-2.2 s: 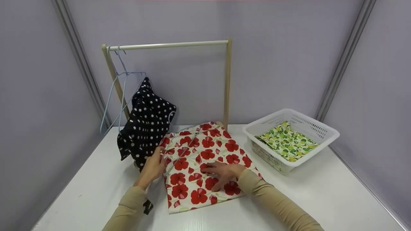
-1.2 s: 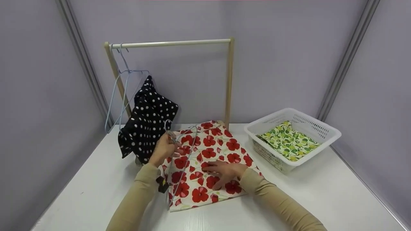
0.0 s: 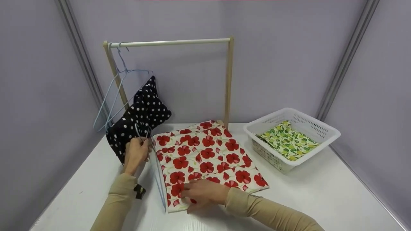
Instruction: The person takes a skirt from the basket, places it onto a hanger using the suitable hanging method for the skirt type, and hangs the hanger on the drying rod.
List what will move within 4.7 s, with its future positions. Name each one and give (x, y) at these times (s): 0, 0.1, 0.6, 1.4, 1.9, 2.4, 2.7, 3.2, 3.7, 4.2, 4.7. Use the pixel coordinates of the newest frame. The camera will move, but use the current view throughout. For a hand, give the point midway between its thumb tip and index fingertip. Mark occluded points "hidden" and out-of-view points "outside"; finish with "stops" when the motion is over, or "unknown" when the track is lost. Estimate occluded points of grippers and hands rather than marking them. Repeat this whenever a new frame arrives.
red floral skirt: (205, 164) (206, 164) (209, 156) (208, 147) (208, 146) (207, 151) (205, 153) (200, 161) stops
light blue wire hanger: (154, 157) (154, 157) (153, 156) (153, 152) (150, 152) (157, 152) (158, 152) (159, 153) (162, 151) (173, 148) (179, 147)
left hand: (148, 141) (147, 141) (150, 145) (150, 137) (147, 138) (152, 136) (155, 137) (157, 138) (161, 138) (171, 135) (177, 135)
right hand: (185, 206) (184, 203) (188, 180) (194, 149) (205, 139) (191, 155) (179, 167) (175, 191) (190, 187) (190, 187) (201, 181)

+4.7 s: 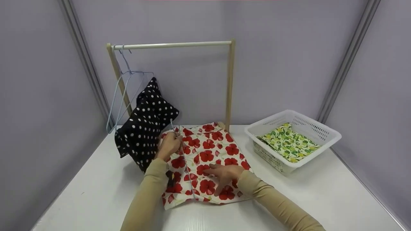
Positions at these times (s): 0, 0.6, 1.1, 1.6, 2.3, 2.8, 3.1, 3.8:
light blue wire hanger: (183, 150) (190, 151) (192, 151) (196, 149) (199, 147) (198, 149) (198, 149) (203, 146)
left hand: (181, 138) (188, 138) (190, 137) (179, 160) (172, 164) unknown
right hand: (207, 184) (202, 177) (191, 162) (194, 160) (194, 147) (192, 146) (193, 143) (197, 140)

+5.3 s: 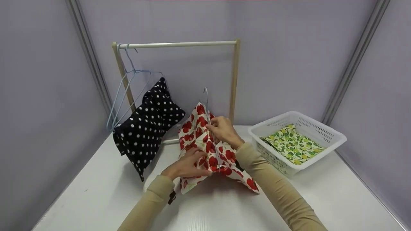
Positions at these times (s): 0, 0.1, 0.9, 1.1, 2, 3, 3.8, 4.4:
red floral skirt: (209, 151) (209, 150) (213, 147) (214, 145) (223, 140) (218, 153) (207, 146) (192, 141)
light blue wire hanger: (210, 125) (211, 124) (214, 121) (214, 120) (220, 107) (209, 105) (197, 102) (181, 97)
left hand: (208, 163) (212, 167) (217, 169) (219, 170) (218, 166) (205, 131) (189, 125) (172, 120)
right hand: (207, 129) (207, 127) (211, 123) (212, 122) (215, 109) (204, 114) (220, 131) (231, 150)

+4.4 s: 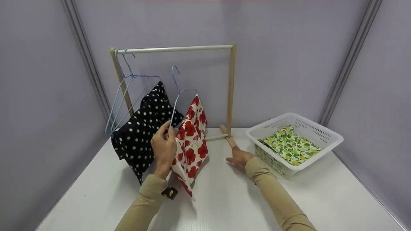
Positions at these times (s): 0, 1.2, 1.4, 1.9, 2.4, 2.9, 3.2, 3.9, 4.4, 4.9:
red floral skirt: (191, 144) (169, 123) (168, 121) (166, 126) (162, 126) (164, 127) (164, 126) (160, 123) stops
light blue wire hanger: (179, 100) (148, 77) (145, 76) (144, 83) (140, 84) (142, 85) (141, 85) (135, 85) (133, 85) (136, 85)
left hand: (171, 124) (142, 97) (140, 93) (140, 98) (141, 103) (146, 111) (145, 114) (141, 115) (138, 114) (145, 118)

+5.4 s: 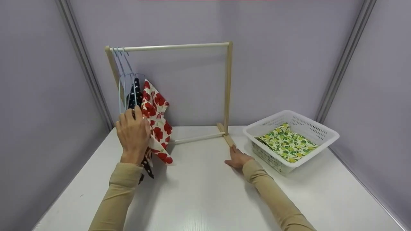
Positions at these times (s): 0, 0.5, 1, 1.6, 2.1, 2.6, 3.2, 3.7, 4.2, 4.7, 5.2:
green and yellow lemon-print skirt: (286, 143) (286, 143) (286, 143) (286, 143) (286, 143) (286, 143) (289, 140) (287, 140) (287, 141) (277, 142) (263, 132)
left hand: (139, 112) (136, 113) (148, 117) (171, 131) (179, 136) (184, 142) (187, 145) (188, 146) (189, 148) (190, 149) (193, 148)
right hand: (228, 154) (228, 154) (230, 156) (232, 146) (250, 139) (261, 140) (266, 142) (269, 147) (271, 146) (274, 130) (261, 111)

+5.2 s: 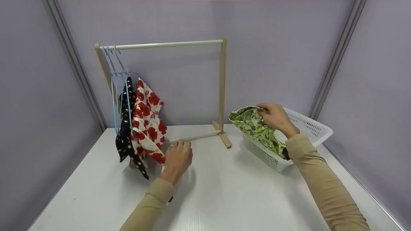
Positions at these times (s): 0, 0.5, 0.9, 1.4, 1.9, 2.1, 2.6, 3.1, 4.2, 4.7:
green and yellow lemon-print skirt: (259, 130) (243, 130) (233, 139) (233, 156) (227, 158) (225, 157) (218, 151) (220, 143) (217, 159) (217, 161)
white plastic basket: (286, 139) (286, 139) (286, 139) (286, 139) (286, 139) (286, 139) (275, 135) (272, 128) stops
left hand: (188, 148) (204, 141) (209, 136) (202, 146) (201, 147) (197, 146) (186, 139) (183, 136) (184, 166) (193, 177)
right hand: (256, 109) (235, 113) (221, 127) (206, 144) (242, 147) (245, 146) (248, 154) (254, 143) (237, 155) (235, 156)

